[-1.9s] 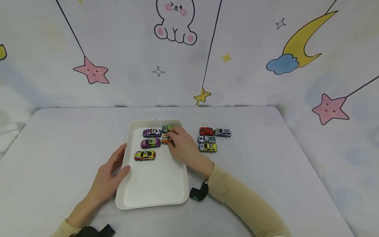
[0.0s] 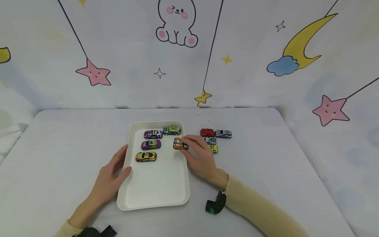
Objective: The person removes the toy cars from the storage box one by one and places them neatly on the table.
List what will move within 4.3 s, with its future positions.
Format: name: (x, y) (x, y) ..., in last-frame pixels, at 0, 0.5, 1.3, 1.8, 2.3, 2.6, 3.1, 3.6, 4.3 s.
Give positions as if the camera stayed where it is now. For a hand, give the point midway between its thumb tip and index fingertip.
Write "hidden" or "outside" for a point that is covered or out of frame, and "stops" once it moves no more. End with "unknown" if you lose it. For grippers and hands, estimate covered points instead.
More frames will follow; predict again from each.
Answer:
orange and white toy car: (181, 144) (206, 142) (224, 141) stops
right hand: (181, 146) (207, 143) (225, 141) (226, 141) (227, 140) (227, 140) (224, 140) (202, 152) (175, 151)

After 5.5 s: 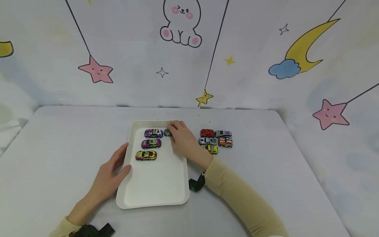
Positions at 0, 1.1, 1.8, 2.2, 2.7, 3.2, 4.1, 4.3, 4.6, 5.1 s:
green and blue toy car: (170, 132) (172, 128) (212, 137) (223, 140) (224, 145) (224, 148) stops
right hand: (170, 132) (172, 129) (212, 137) (225, 142) (225, 145) (224, 148) (225, 150) (225, 150) (224, 147) (201, 157)

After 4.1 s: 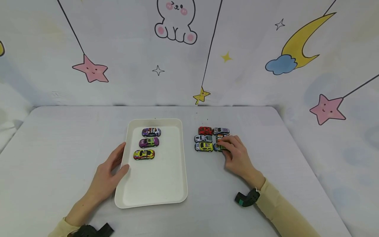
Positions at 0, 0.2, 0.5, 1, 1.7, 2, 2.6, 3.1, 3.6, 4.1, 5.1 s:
yellow and red toy car: (144, 155) (144, 155) (144, 155) (144, 155) (144, 155) (144, 155) (141, 155) (143, 155) (146, 156) (150, 153) (165, 151)
right hand: (223, 148) (223, 147) (222, 145) (199, 155) (160, 167) (152, 157) (146, 159) (146, 159) (149, 159) (152, 155) (167, 153)

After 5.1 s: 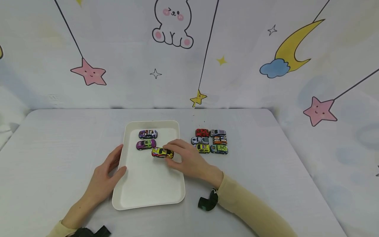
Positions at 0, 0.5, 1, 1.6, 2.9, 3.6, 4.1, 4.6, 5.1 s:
yellow and red toy car: (163, 153) (183, 147) (216, 134) (232, 130) (232, 134) stops
right hand: (165, 155) (187, 149) (220, 135) (235, 130) (238, 133) (228, 132) (189, 143) (162, 152) (152, 143)

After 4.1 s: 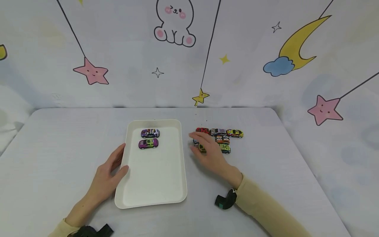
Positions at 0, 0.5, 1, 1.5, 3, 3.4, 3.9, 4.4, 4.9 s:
purple and green toy car: (149, 143) (149, 143) (149, 143) (148, 144) (152, 142) (151, 140) (158, 137) (174, 141) (190, 141)
right hand: (191, 142) (164, 151) (154, 143) (152, 146) (156, 144) (157, 141) (163, 140) (180, 144) (197, 145)

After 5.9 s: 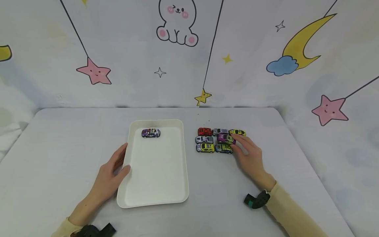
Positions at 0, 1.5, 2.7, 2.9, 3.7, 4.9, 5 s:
purple and green toy car: (226, 139) (239, 142) stops
right hand: (234, 141) (248, 142) (247, 141) (247, 139) (192, 148) (158, 139) (157, 138)

